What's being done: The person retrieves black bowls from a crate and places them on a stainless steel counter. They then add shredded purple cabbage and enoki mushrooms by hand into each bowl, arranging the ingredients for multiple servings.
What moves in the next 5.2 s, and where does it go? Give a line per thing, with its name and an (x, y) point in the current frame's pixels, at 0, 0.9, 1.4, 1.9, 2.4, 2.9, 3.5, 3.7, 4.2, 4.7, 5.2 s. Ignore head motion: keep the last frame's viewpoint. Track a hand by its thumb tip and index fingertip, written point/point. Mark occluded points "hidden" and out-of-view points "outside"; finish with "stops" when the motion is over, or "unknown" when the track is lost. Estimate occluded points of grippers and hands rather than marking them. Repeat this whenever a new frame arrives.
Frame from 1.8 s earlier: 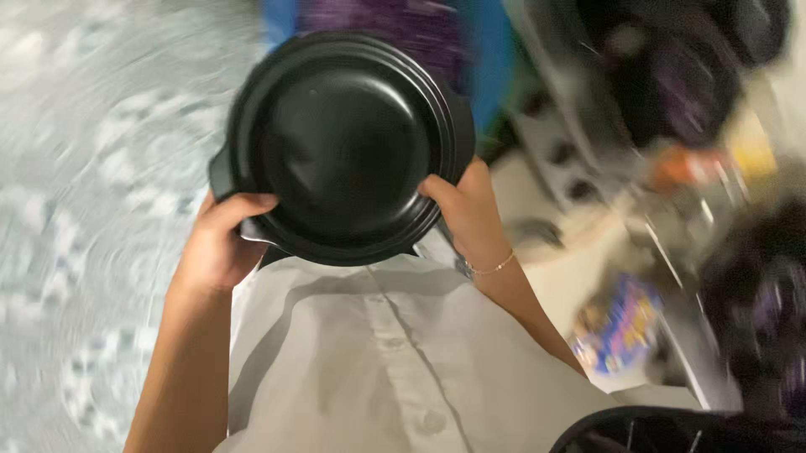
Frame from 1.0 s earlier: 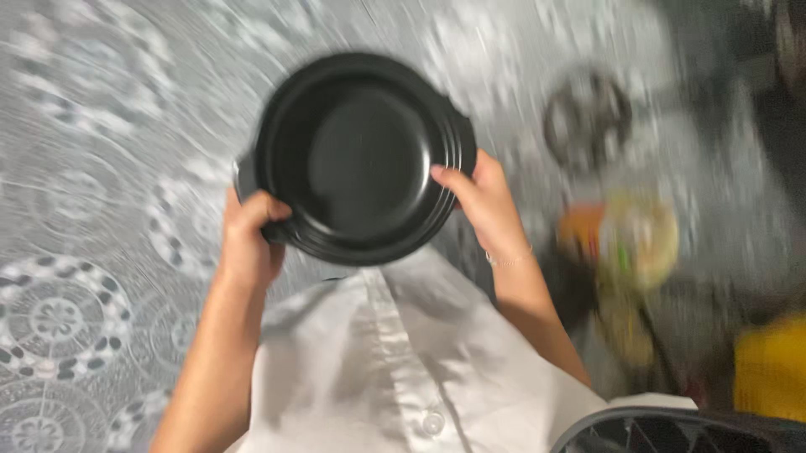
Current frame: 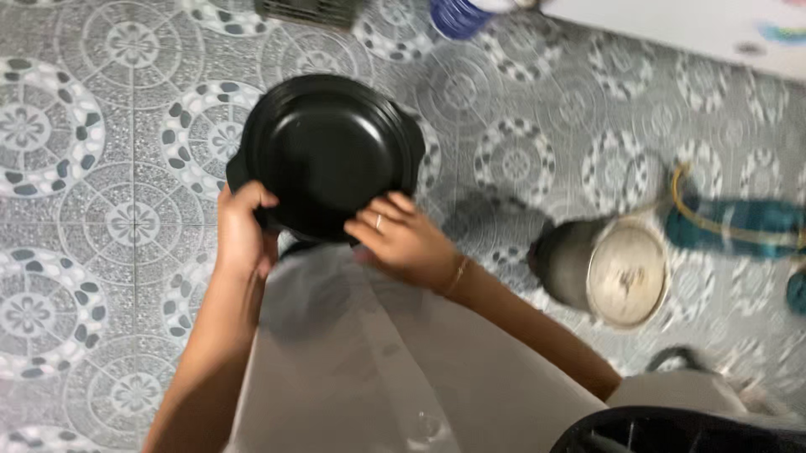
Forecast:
left hand: (268, 192)/(268, 164) outside outside outside unknown

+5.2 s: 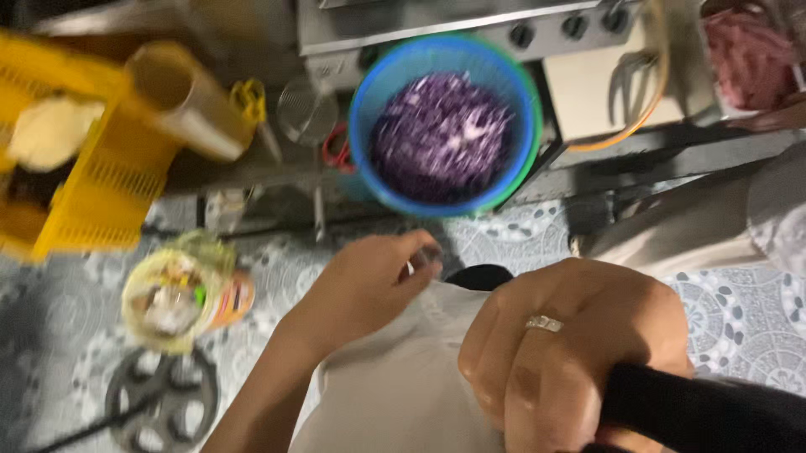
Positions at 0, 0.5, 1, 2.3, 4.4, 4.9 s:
left hand: (437, 258)/(433, 243) (479, 80)/(470, 68) (433, 134)/(430, 123) (314, 182)/(294, 186) outside outside
right hand: (600, 413)/(560, 424) outside (458, 134)/(437, 107) (422, 94)/(402, 82) unknown

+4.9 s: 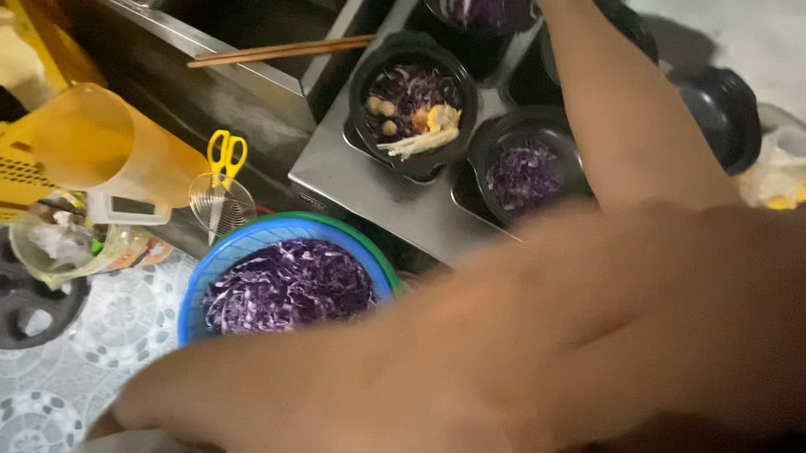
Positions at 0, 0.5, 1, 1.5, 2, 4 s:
handful of shredded purple cabbage: hidden (523, 9) outside outside outside hidden
left hand: (689, 324)/(750, 266) outside outside outside/(740, 364) outside (479, 83)/(486, 72)

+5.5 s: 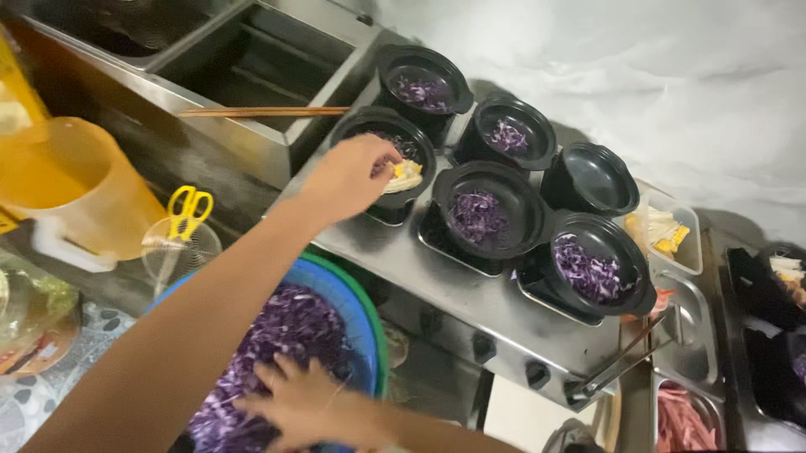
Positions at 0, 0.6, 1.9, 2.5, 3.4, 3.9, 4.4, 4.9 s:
handful of shredded purple cabbage: hidden hidden (556, 186) (581, 182) stops
left hand: (388, 172)/(391, 164) (430, 232)/(436, 222) (574, 128)/(588, 114) (560, 170)/(569, 161) (448, 244)/(455, 228) (219, 394)/(234, 370) (238, 365)/(252, 340) (284, 350)/(294, 328)
right hand: (273, 440)/(238, 393) (307, 420)/(281, 379) (577, 184)/(570, 185) (600, 166)/(598, 153) (442, 314)/(435, 307) (290, 397)/(282, 375) (287, 383)/(288, 370) (476, 245)/(470, 233)

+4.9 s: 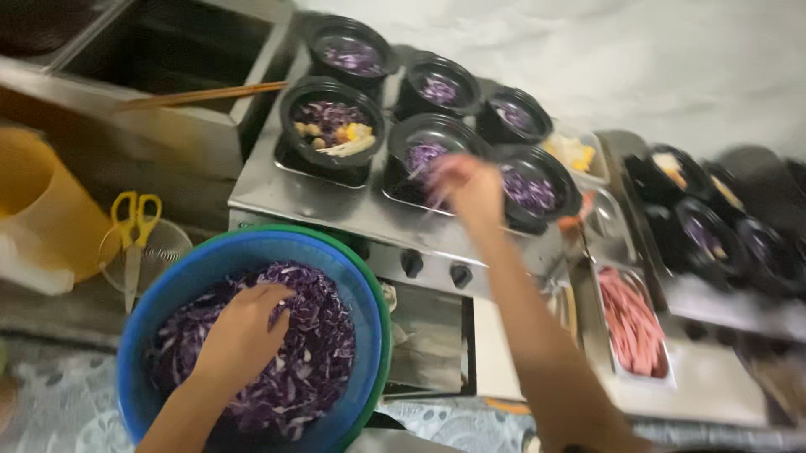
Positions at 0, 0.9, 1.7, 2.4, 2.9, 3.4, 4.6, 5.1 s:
bunch of enoki mushrooms: (565, 148) (565, 148) (565, 148) (565, 148) (565, 148) (565, 148) (568, 167) (622, 151)
left hand: (285, 314)/(289, 293) (380, 273)/(377, 257) (376, 304)/(380, 282) (497, 328)/(500, 319) (494, 300)/(483, 316) (575, 261)/(572, 260) (573, 238)/(574, 234) (572, 230)/(575, 228)
right hand: (439, 184)/(432, 173) (486, 191)/(485, 172) (435, 198)/(438, 183) (511, 314)/(500, 319) (574, 236)/(561, 237) (576, 183)/(572, 172) (566, 176)/(566, 173) (621, 143)/(616, 145)

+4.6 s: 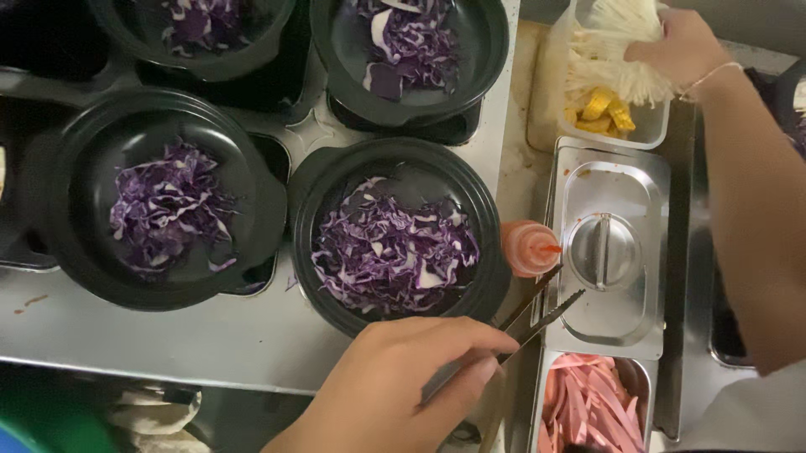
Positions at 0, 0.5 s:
bunch of enoki mushrooms: (622, 50) (785, 29)
right hand: (636, 51)/(639, 42) outside

